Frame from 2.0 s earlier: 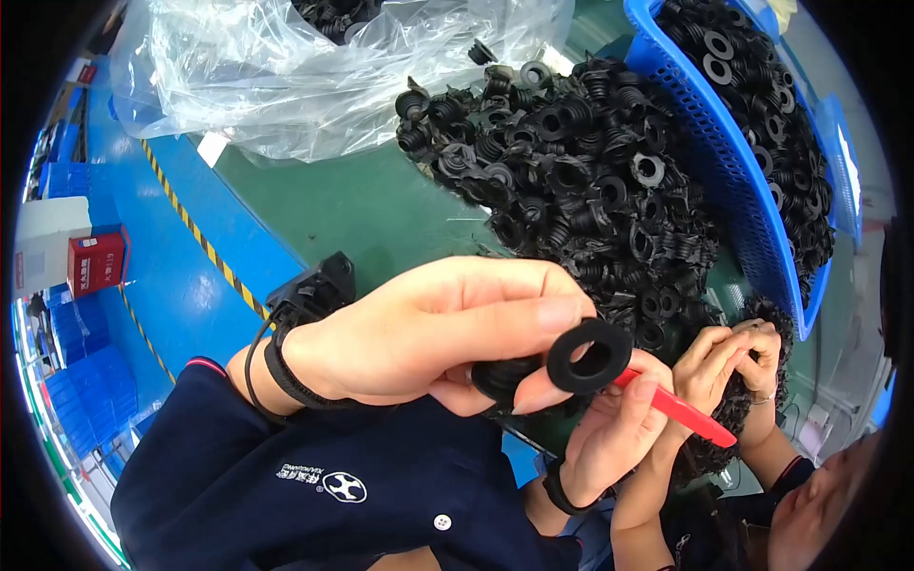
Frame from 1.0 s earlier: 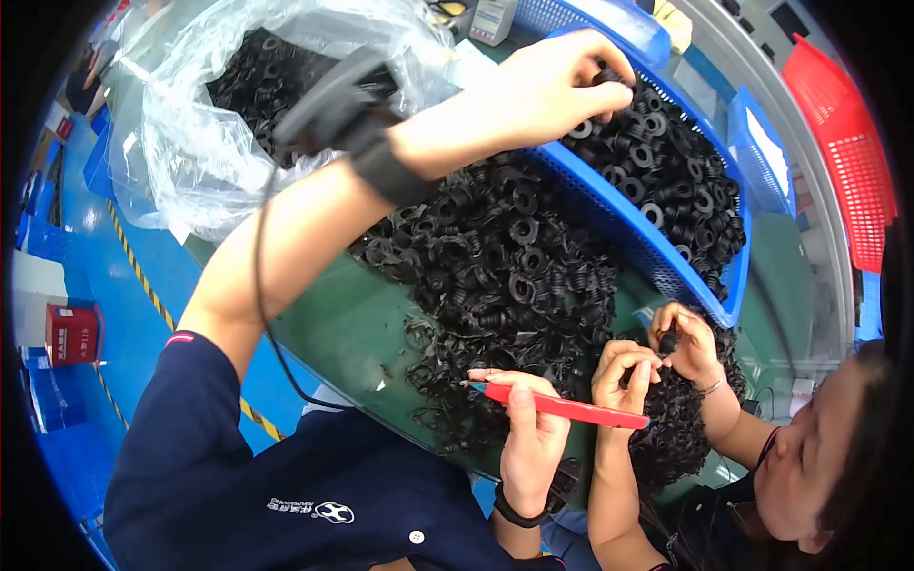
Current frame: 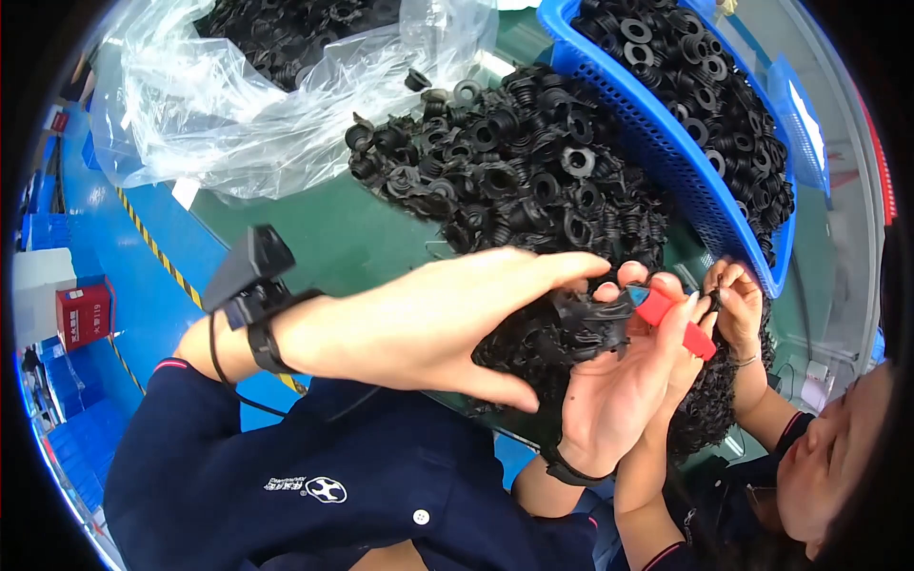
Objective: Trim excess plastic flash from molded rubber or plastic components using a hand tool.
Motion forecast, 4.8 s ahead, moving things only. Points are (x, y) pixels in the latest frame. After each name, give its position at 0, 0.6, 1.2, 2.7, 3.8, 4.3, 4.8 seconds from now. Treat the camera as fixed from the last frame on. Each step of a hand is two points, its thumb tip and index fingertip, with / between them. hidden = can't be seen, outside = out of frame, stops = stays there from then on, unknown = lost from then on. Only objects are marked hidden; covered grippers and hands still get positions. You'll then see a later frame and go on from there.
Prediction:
red trimming knife: (671, 321) (585, 454) (584, 462) (576, 317) (659, 324) (693, 301) (692, 361)
black rubber flash scrap: (588, 321) (485, 388) hidden hidden hidden hidden hidden
strip of linked black rubber grommets: hidden hidden (411, 181) (385, 26) (322, 61) (283, 88) (307, 217)
black ribbed rubber grommet: hidden hidden hidden hidden hidden outside (513, 253)
left hand: (530, 393)/(603, 261) (434, 357)/(478, 356) (400, 215)/(434, 174) unknown
right hand: (695, 307)/(657, 275) (496, 416)/(500, 397) (527, 412)/(536, 389) (515, 294)/(484, 257) (648, 301)/(604, 274) (694, 270)/(653, 231) (666, 292)/(647, 255)

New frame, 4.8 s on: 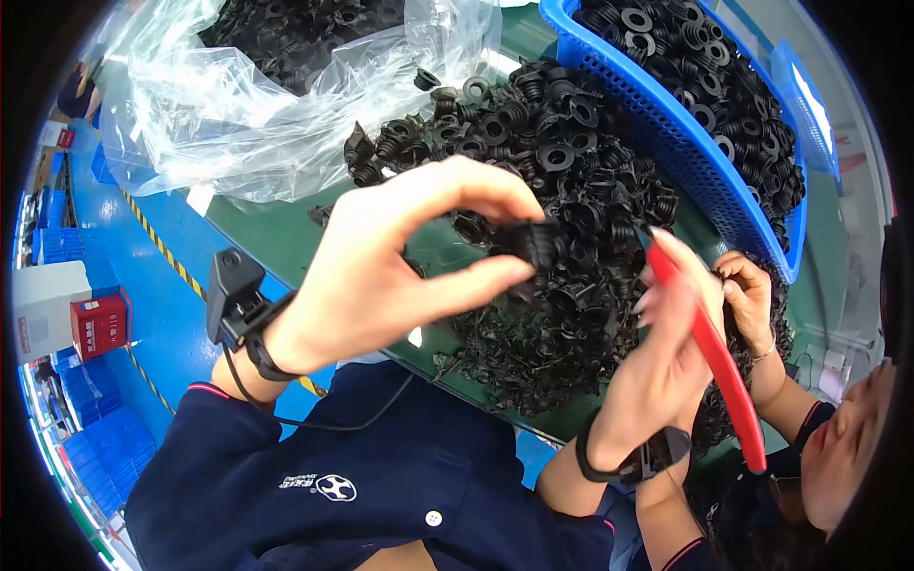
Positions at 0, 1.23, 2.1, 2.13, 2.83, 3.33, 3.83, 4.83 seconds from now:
red trimming knife: (710, 350) (599, 429) (667, 341) (666, 335) (650, 395) (590, 455) (666, 378) (637, 411)
black ribbed rubber grommet: (528, 246) (541, 302) (563, 303) (564, 302) (526, 304) (542, 302) (532, 304) (552, 308)
left hand: (506, 279)/(521, 212) (508, 325)/(554, 253) (537, 351)/(542, 248) (537, 349)/(543, 246) (515, 351)/(511, 315) (504, 336)/(520, 315) (515, 345)/(503, 303) (516, 352)/(514, 318)
right hand: (681, 281)/(661, 244) (556, 365)/(564, 330) (591, 274)/(606, 245) (598, 272)/(612, 244) (621, 394)/(588, 342) (543, 390)/(548, 350) (635, 347)/(609, 308) (611, 325)/(619, 292)

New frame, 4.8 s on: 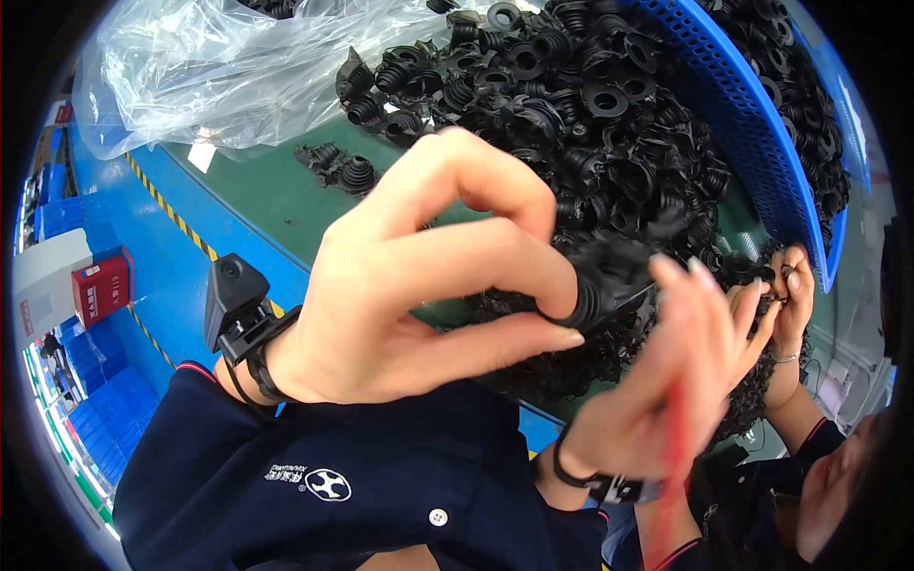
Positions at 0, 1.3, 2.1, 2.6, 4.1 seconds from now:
red trimming knife: (674, 428) (687, 389) (735, 349) (754, 322) (701, 396)
strip of linked black rubber grommets: (338, 167) (338, 167) (338, 167) (338, 167) (389, 186)
black ribbed rubber grommet: (588, 290) (566, 241) hidden hidden hidden
left hand: (537, 340)/(540, 302) (528, 233)/(537, 212) (473, 163)/(504, 280) (546, 345)/(577, 212) (330, 179)/(304, 154)
right hand: (657, 318)/(670, 276) (599, 348)/(577, 309) (745, 330)/(706, 279) (776, 313)/(736, 252) (647, 322)/(641, 304)

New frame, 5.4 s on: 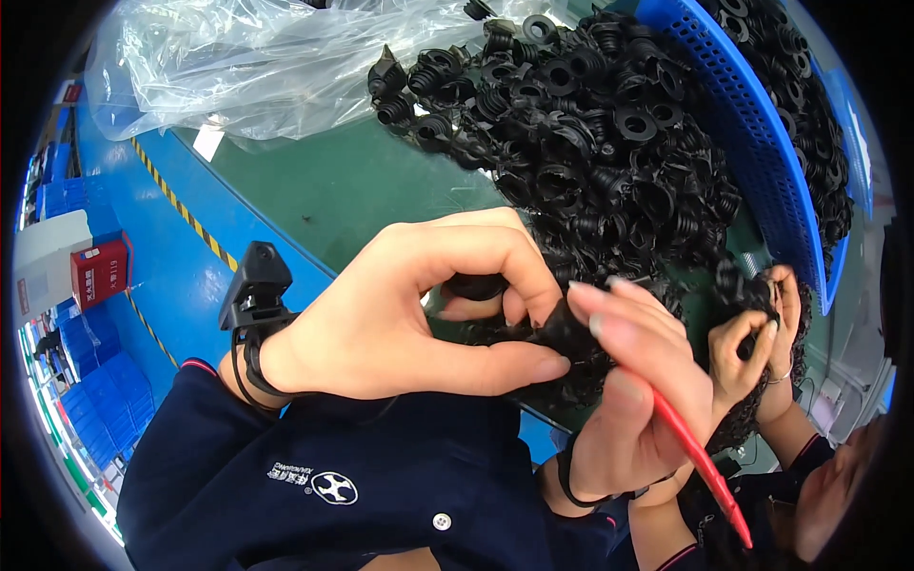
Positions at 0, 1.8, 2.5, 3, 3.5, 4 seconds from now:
red trimming knife: (693, 450) (707, 420) (731, 375) (711, 393) (707, 356) (686, 447)
black ribbed rubber grommet: (474, 285) (475, 290) (479, 320) (499, 321) (492, 312) hidden
black ribbed rubber grommet: (566, 328) (554, 315) (562, 390) (617, 324) (595, 333) (570, 316)
left hand: (525, 378)/(536, 328) (539, 369)/(533, 324) (532, 440)/(516, 386) (584, 402)/(580, 313) (547, 368)/(571, 330) (554, 377)/(549, 309)
right hand: (615, 403)/(601, 322) (698, 397)/(646, 350) (638, 290)/(641, 277) (692, 314)/(676, 245) (666, 270)/(655, 235) (652, 463)/(615, 356)

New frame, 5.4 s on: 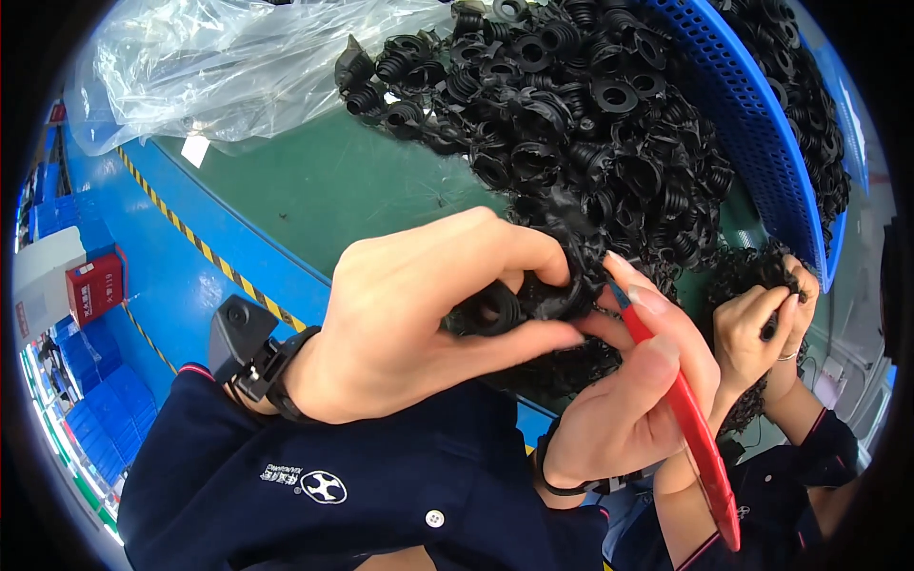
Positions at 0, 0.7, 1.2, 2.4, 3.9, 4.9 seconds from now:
red trimming knife: (683, 407) (615, 474) (736, 363) (734, 342) (651, 473) (719, 411)
black ribbed rubber grommet: (488, 310) (488, 322) (477, 269) (441, 247) hidden (492, 298)
black ribbed rubber grommet: (563, 288) (573, 290) (586, 296) (643, 318) (607, 312) hidden
left hand: (547, 323)/(541, 275) (522, 331)/(541, 303) (557, 336)/(565, 286) (516, 256)/(533, 156) (542, 354)/(563, 329) (563, 358)/(573, 254)
right hand: (665, 365)/(640, 296) (607, 352)/(620, 285) (755, 347)/(689, 249) (688, 265)/(685, 230) (619, 334)/(624, 310) (687, 340)/(680, 291)

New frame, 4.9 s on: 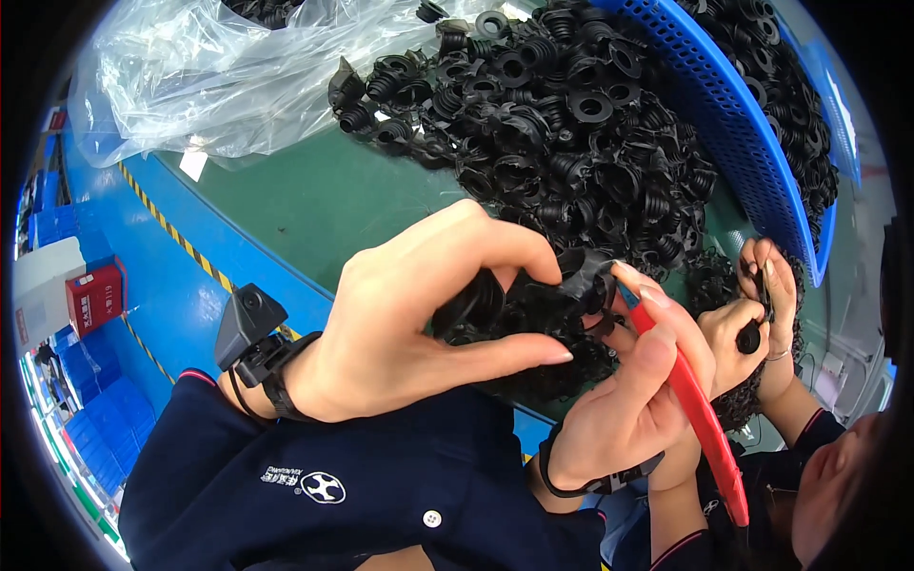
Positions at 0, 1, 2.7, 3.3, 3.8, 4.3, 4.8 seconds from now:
red trimming knife: (695, 407) (669, 385) (642, 485) (695, 370) (703, 369) (684, 407) (650, 462)
black ribbed rubber grommet: (468, 304) (441, 285) (448, 345) (444, 313) (435, 311) (427, 310) (423, 325)
black ribbed rubber grommet: (578, 283) (553, 289) (555, 318) (575, 317) (567, 326) (545, 286) (549, 303)
left hand: (540, 360)/(543, 261) (525, 322)/(534, 279) (522, 360)/(533, 330) (541, 364)/(561, 324) (511, 370)/(552, 343) (514, 320)/(512, 283) (515, 342)/(517, 298)
right hand: (659, 339)/(651, 292) (638, 378)/(600, 315) (588, 419)/(582, 356) (700, 324)/(644, 260) (634, 255)/(630, 227) (618, 326)/(642, 286) (599, 442)/(590, 354)

